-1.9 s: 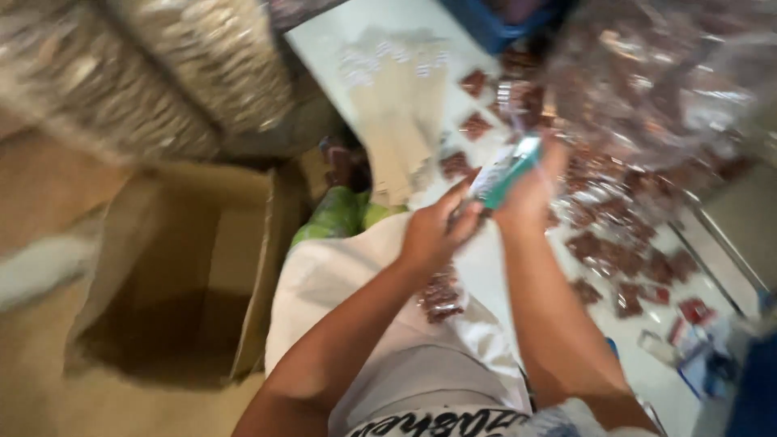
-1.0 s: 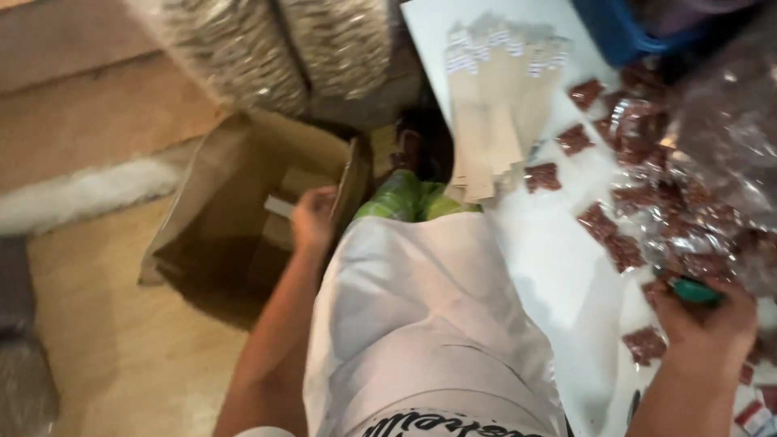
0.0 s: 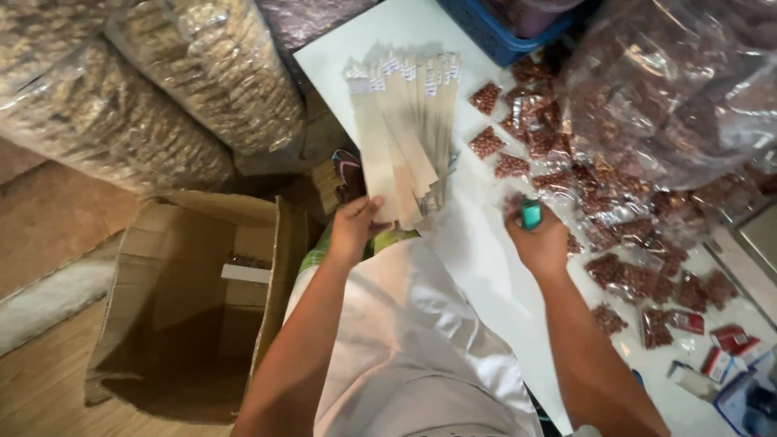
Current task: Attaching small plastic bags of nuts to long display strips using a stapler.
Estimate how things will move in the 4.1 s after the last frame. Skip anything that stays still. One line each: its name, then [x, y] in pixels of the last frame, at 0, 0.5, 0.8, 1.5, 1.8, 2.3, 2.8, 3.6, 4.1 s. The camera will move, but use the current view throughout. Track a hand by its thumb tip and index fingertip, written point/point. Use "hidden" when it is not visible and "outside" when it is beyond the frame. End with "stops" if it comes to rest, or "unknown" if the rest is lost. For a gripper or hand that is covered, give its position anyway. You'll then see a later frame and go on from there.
green stapler: [531, 215] [509, 234] [518, 235] [503, 232] [483, 231] [561, 210] [527, 250] [500, 237] [530, 235]
cardboard display strip: [374, 152] [458, 160] [456, 148] [506, 138] [520, 144] [416, 183] [416, 155] [483, 151] [507, 155]
small bag of nuts: hidden [461, 274] [467, 272] [471, 266] [464, 273] [441, 273] [431, 267] hidden hidden
small bag of nuts: hidden hidden hidden hidden [527, 214] [527, 214] [505, 252] [448, 272] [461, 276]
left hand: [381, 198]/[381, 202] [447, 236]/[455, 237] [453, 242]/[457, 231] [467, 246]/[470, 223] [459, 249]/[461, 232] [435, 252]/[427, 224] [420, 243]/[420, 234] [428, 235]/[446, 244] [456, 251]/[461, 228]
right hand: [509, 214]/[521, 214] [472, 245]/[486, 246] [476, 243]/[493, 243] [505, 172]/[497, 186] [505, 189]/[489, 196] [533, 221]/[551, 220] [518, 262]/[524, 260] [469, 247]/[477, 245] [548, 201]/[523, 215]

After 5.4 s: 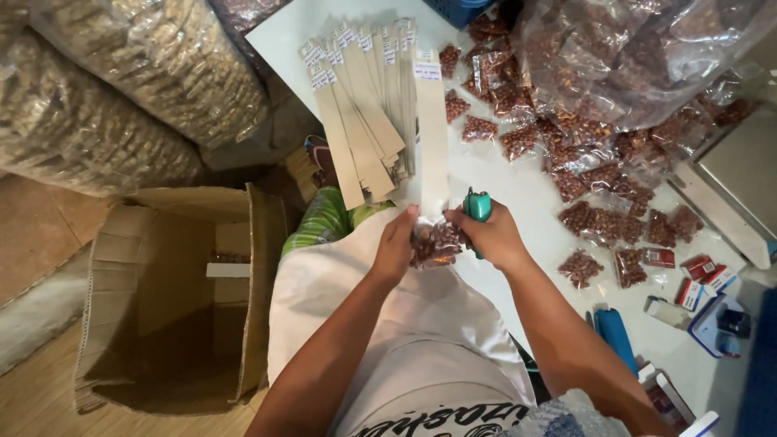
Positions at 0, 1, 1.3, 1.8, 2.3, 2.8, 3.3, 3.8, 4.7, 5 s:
green stapler: [477, 210] [465, 159] [481, 192] [487, 211] [459, 197] [453, 193] [522, 199] [487, 207] [466, 193] [584, 157]
cardboard display strip: [432, 146] [427, 125] [408, 186] [409, 175] [423, 154] [461, 146] [416, 199] [426, 176] [460, 175] [450, 228]
small bag of nuts: hidden hidden hidden [422, 278] [424, 274] [424, 287] [423, 299] [428, 290] [439, 325] [444, 339]
small bag of nuts: [437, 239] [431, 239] [417, 271] hidden hidden hidden hidden hidden hidden hidden
small bag of nuts: [480, 129] [480, 129] [480, 159] [456, 255] [428, 238] [434, 236] [425, 258] hidden hidden hidden
small bag of nuts: [518, 143] [518, 143] [518, 143] [518, 143] [518, 143] [518, 143] [518, 169] [444, 251] [450, 263] [452, 267]
left hand: [415, 211]/[428, 212] [411, 225]/[423, 229] [414, 236]/[407, 252] [415, 216]/[415, 205] [416, 209]/[419, 200] [429, 215]/[435, 188] [413, 227]/[416, 234] [417, 218]/[420, 206] [440, 226]/[439, 197] [435, 241]/[445, 245]
right hand: [450, 214]/[458, 221] [443, 150]/[450, 156] [484, 196]/[493, 187] [463, 224]/[466, 220] [444, 208]/[443, 205] [473, 155]/[456, 168] [537, 211]/[536, 195] [464, 221]/[464, 215] [479, 144]/[466, 166] [569, 179]/[596, 144]

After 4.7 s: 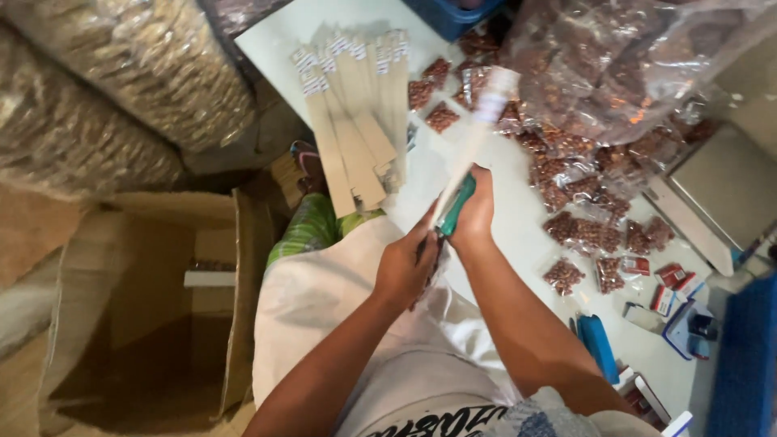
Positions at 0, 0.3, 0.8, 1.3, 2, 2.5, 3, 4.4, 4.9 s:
green stapler: [456, 205] [566, 172] [514, 244] [507, 206] [460, 215] [470, 203] [484, 193] [461, 200] [499, 191]
cardboard display strip: [453, 188] [442, 239] [406, 225] [405, 223] [417, 210] [431, 207] [421, 216] [434, 214] [405, 211]
small bag of nuts: [431, 336] [436, 351] [417, 328] [419, 325] [420, 323] [421, 323] [427, 321] [425, 328] [425, 320]
small bag of nuts: [442, 275] [444, 279] [416, 266] [417, 264] hidden hidden hidden hidden hidden
small bag of nuts: hidden hidden [492, 224] [485, 229] [423, 257] [431, 252] [426, 247] hidden hidden
small bag of nuts: hidden hidden hidden hidden hidden hidden hidden [436, 247] [415, 237]
left hand: [433, 238]/[432, 210] [426, 253]/[436, 256] [412, 240]/[407, 243] [417, 237]/[406, 226] [398, 222]/[406, 218] [417, 235]/[419, 209] [409, 232]/[409, 222] [418, 226]/[421, 201] [405, 210]/[403, 204]
right hand: [470, 158]/[457, 179] [552, 193]/[577, 159] [511, 257]/[519, 208] [492, 227]/[498, 215] [438, 233]/[441, 226] [476, 164]/[459, 185] [464, 177]/[463, 188] [472, 152]/[452, 172] [480, 214]/[490, 207]

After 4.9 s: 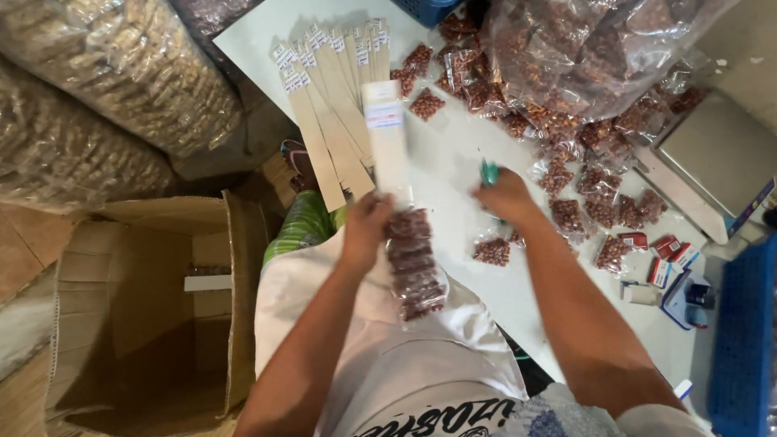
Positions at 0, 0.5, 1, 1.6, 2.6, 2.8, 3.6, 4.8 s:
green stapler: [489, 174] [494, 216] [473, 164] [458, 172] [456, 167] [476, 152] [637, 174] [466, 126]
cardboard display strip: [396, 200] [408, 197] [423, 194] [436, 195] [410, 194] [417, 193] [400, 203] [409, 200]
small bag of nuts: [422, 307] [421, 306] [420, 303] [423, 303] [422, 300] [426, 297] [425, 299] [424, 291]
small bag of nuts: [492, 251] [457, 258] [432, 216] [438, 217] hidden hidden hidden hidden
small bag of nuts: hidden hidden hidden hidden [418, 205] [425, 203] [399, 207] hidden
left hand: [395, 199]/[394, 193] [416, 200]/[401, 188] [417, 197]/[416, 182] [421, 204]/[426, 181] [408, 177]/[410, 184] [411, 178]/[412, 163] [386, 179]/[382, 191] [402, 171]/[403, 148]
right hand: [473, 198]/[483, 191] [478, 243]/[469, 229] [443, 175]/[449, 168] [474, 121]/[459, 141] [429, 176]/[433, 175] [460, 134]/[456, 139] [597, 188]/[598, 194] [472, 80]/[458, 102]

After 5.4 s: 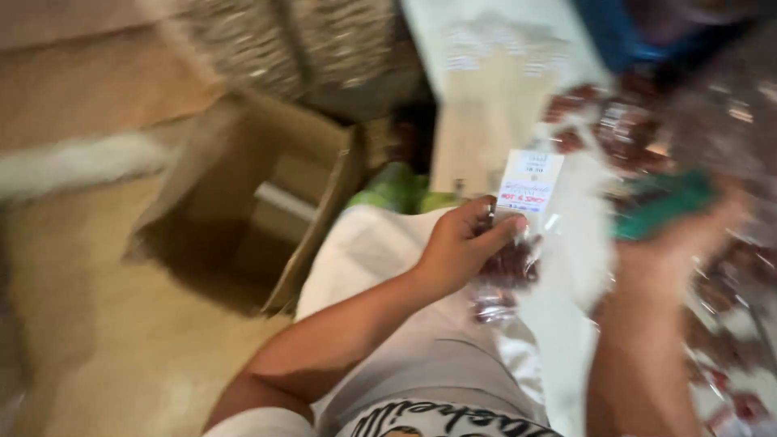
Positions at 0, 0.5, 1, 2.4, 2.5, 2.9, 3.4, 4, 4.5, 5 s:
green stapler: [662, 204] [713, 298] [639, 328] [563, 228] [570, 227] [571, 223] [563, 217] [637, 303] [628, 268] [588, 227]
cardboard display strip: [515, 231] [276, 151] hidden [315, 160] stops
cardboard display strip: hidden [458, 124] [458, 118] [561, 149] [563, 141] [596, 113] [662, 131] [573, 156] [571, 154] [593, 140]
small bag of nuts: hidden hidden hidden [623, 259] [623, 259] [623, 259] [623, 259] [610, 262] [582, 269] [536, 250]
left hand: [516, 221]/[518, 216] [273, 160]/[262, 154] [444, 175]/[428, 173] [509, 217]/[508, 213] [516, 218]/[515, 211] [523, 207]/[522, 199] [536, 224]/[545, 210] [502, 217]/[506, 205] [518, 216]/[525, 206] [517, 228]/[525, 220]
right hand: [703, 180]/[688, 169] [747, 279]/[737, 278] [614, 326]/[638, 312] [527, 233]/[536, 232] [532, 229]/[541, 231] [533, 223]/[548, 231] [614, 183]/[579, 192] [615, 285]/[633, 298] [602, 272]/[607, 261] [545, 229]/[560, 226]

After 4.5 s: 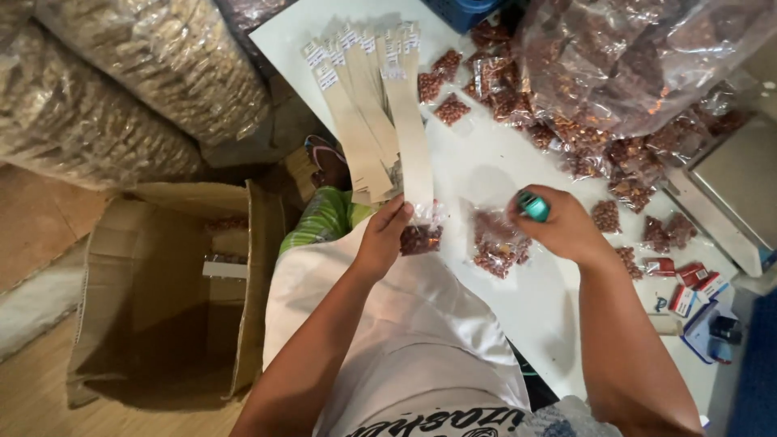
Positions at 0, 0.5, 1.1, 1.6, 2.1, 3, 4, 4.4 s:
green stapler: [533, 208] [476, 189] [453, 179] [559, 217] [551, 224] [479, 186] [506, 236] [480, 213]
cardboard display strip: [410, 140] [427, 117] [432, 89] [426, 125] [419, 139] [479, 104] [418, 158] [446, 130]
small bag of nuts: [493, 226] [442, 228] [434, 219] [414, 250] [423, 241] hidden hidden hidden
small bag of nuts: hidden hidden hidden [517, 238] [494, 224] [450, 232] [422, 247] hidden
small bag of nuts: hidden hidden hidden [488, 255] [488, 255] [488, 255] [461, 266] [441, 240]
left hand: [415, 204]/[421, 190] [426, 211]/[432, 201] [419, 212]/[423, 181] [408, 223]/[415, 219] [419, 210]/[420, 199] [441, 218]/[447, 185] [410, 218]/[414, 204] [427, 214]/[432, 204]
right hand: [513, 221]/[514, 208] [442, 206]/[454, 197] [471, 131]/[449, 154] [536, 210]/[539, 210] [523, 241]/[526, 232] [505, 141]/[477, 156] [473, 244]/[479, 242] [451, 213]/[467, 221]

